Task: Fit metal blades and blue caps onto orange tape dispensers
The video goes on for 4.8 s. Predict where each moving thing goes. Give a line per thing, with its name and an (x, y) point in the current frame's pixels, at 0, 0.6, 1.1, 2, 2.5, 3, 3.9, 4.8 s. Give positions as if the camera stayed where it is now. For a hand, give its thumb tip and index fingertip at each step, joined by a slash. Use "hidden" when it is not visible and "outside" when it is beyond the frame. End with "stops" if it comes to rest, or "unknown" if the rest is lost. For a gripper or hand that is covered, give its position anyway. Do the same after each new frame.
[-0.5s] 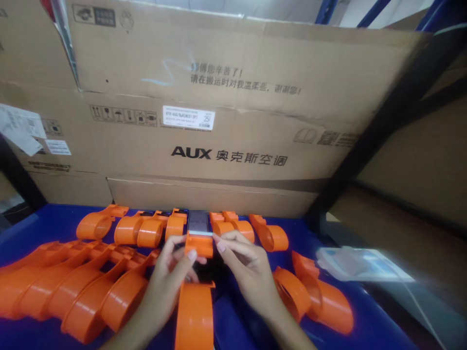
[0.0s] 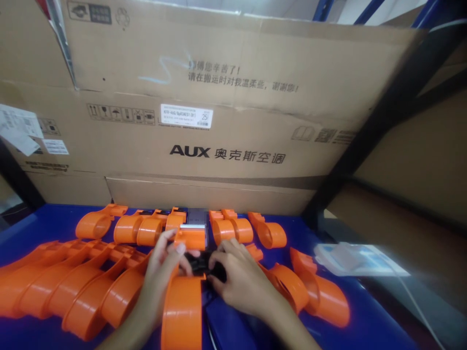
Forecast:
orange tape dispenser: (184, 292) (185, 291) (189, 291) (191, 297) (186, 292) (186, 294) (193, 297) (195, 300)
metal blade: (192, 227) (193, 228) (195, 228) (200, 232) (194, 229) (195, 228) (193, 235) (196, 239)
black roller: hidden (206, 271) (221, 232) (199, 240) (194, 236) (195, 235) (193, 244) (195, 247)
small blue cap: hidden hidden hidden hidden hidden hidden (216, 247) (210, 257)
left hand: (185, 240)/(181, 233) (186, 242)/(182, 233) (188, 242)/(183, 232) (193, 247)/(191, 236) (189, 242)/(191, 238) (189, 242)/(192, 237) (197, 249)/(195, 245) (201, 253)/(200, 246)
right hand: (214, 275)/(211, 271) (214, 271)/(211, 266) (233, 234)/(231, 227) (225, 239)/(220, 223) (230, 256)/(230, 256) (236, 254)/(232, 255) (220, 251)/(220, 253) (215, 263)/(218, 273)

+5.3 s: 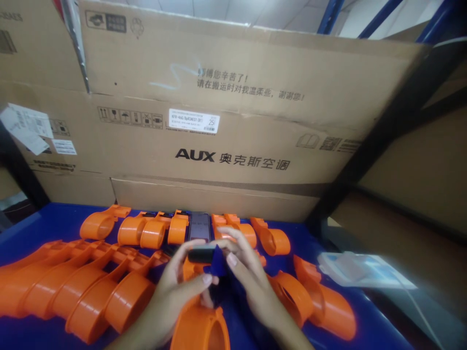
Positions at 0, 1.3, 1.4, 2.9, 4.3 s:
orange tape dispenser: (198, 309) (207, 312) (208, 312) (216, 279) (204, 253)
small blue cap: (217, 262) (189, 270) (186, 271) (189, 264) hidden
large blue side cover: hidden (235, 305) (244, 291) (221, 256) (213, 272)
right hand: (227, 253)/(220, 237) (242, 295)/(229, 294) (244, 282)/(234, 282) (225, 266)/(219, 246) (212, 289)/(215, 248)

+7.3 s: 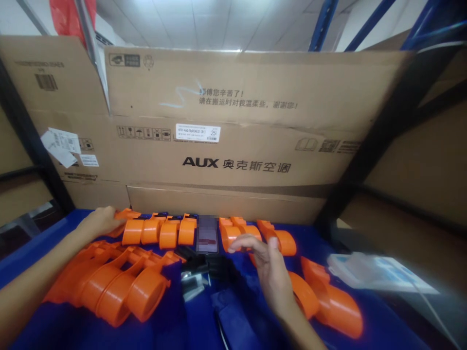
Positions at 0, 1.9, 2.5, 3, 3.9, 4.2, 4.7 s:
orange tape dispenser: (109, 228) (137, 219) stops
orange tape dispenser: (125, 218) (175, 262) (182, 268) (200, 283) (204, 286) (209, 288) (211, 286)
metal blade: hidden hidden hidden (235, 240) (234, 234) (232, 236) (225, 232)
left hand: (127, 212)/(123, 209) (169, 225)/(187, 238) (177, 231)/(184, 236) (200, 240)/(200, 240) (204, 240)/(206, 248) stops
right hand: (273, 236)/(233, 248) (207, 286)/(205, 288) (213, 277)/(210, 277) (244, 230)/(246, 225) (243, 237)/(245, 232) (241, 237)/(243, 232) (236, 237)/(237, 231)

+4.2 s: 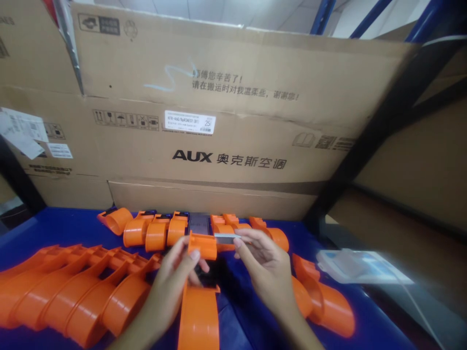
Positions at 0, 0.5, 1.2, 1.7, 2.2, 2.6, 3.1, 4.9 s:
orange tape dispenser: (200, 297) (201, 295) (204, 299) (193, 293) (197, 296) (198, 298) (202, 298) (195, 308)
metal blade: (225, 238) (218, 234) (206, 235) (193, 227) (197, 230) (199, 231) (201, 234) (202, 240)
black roller: hidden hidden hidden hidden hidden (227, 268) (229, 239) (201, 248)
left hand: (198, 246)/(200, 249) (196, 245)/(199, 248) (201, 249)/(201, 249) (191, 240)/(190, 250) (193, 244)/(194, 249) (195, 247)/(194, 249) (197, 250)/(197, 245) (202, 260)/(202, 257)
right hand: (235, 239)/(237, 233) (230, 239)/(231, 232) (222, 250)/(215, 239) (226, 259)/(228, 269) (226, 271)/(231, 275) (230, 268)/(233, 272) (234, 248)/(233, 239) (241, 276)/(233, 273)

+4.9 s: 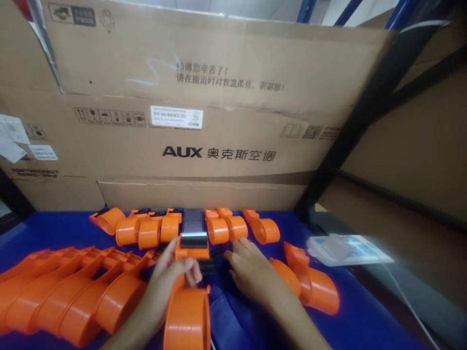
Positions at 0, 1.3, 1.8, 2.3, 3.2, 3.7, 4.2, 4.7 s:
orange tape dispenser: (188, 299) (194, 296) (194, 294) (195, 294) (189, 316) (177, 305) (187, 308) (198, 312)
small blue cap: hidden (211, 245) (206, 249) (200, 247) (200, 266) (170, 245) (179, 254) (188, 263)
large blue side cover: hidden hidden hidden hidden hidden (223, 319) (222, 294) (243, 288)
left hand: (194, 253)/(194, 250) (194, 248)/(194, 243) (194, 248)/(193, 245) (193, 246)/(193, 236) (208, 265)/(212, 247) (173, 241)/(195, 233) unknown
right hand: (235, 266)/(227, 264) (216, 247)/(214, 239) (212, 253)/(206, 245) (213, 255)/(202, 243) (207, 252)/(209, 250) (229, 291)/(234, 295) (234, 264)/(236, 268) (234, 242)/(241, 248)

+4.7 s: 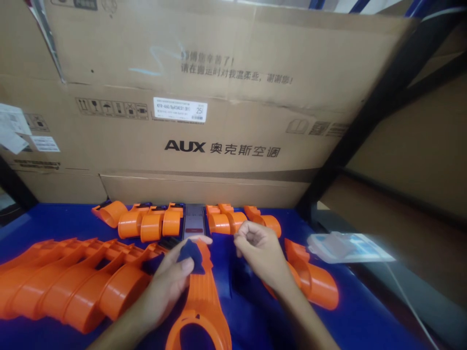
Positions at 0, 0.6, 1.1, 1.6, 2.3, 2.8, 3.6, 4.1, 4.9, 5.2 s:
orange tape dispenser: (200, 303) (194, 298) (196, 294) (212, 265) (210, 258) (198, 242) (197, 242) (215, 251) (47, 214) (65, 221)
small blue cap: (190, 257) (191, 252) (185, 244) (190, 248) (188, 250) hidden hidden hidden hidden hidden
large blue side cover: (244, 282) (237, 281) (219, 263) (218, 243) (218, 243) (213, 254) (211, 255) (246, 242) (72, 199) hidden
left hand: (195, 257)/(206, 237) (196, 254)/(202, 239) (188, 244)/(198, 225) (197, 249)/(190, 223) (194, 251)/(184, 219) (197, 254)/(185, 219) (195, 251)/(182, 220) (213, 292)/(199, 229) (53, 206)/(50, 207) (80, 211)/(72, 213)
right hand: (236, 237)/(243, 243) (223, 236)/(234, 252) (214, 243)/(218, 248) (217, 247)/(215, 231) (215, 250)/(217, 217) (204, 264)/(206, 228) (206, 266)/(211, 227) (250, 244)/(222, 225) (250, 230)/(216, 228) (250, 231)/(214, 232)

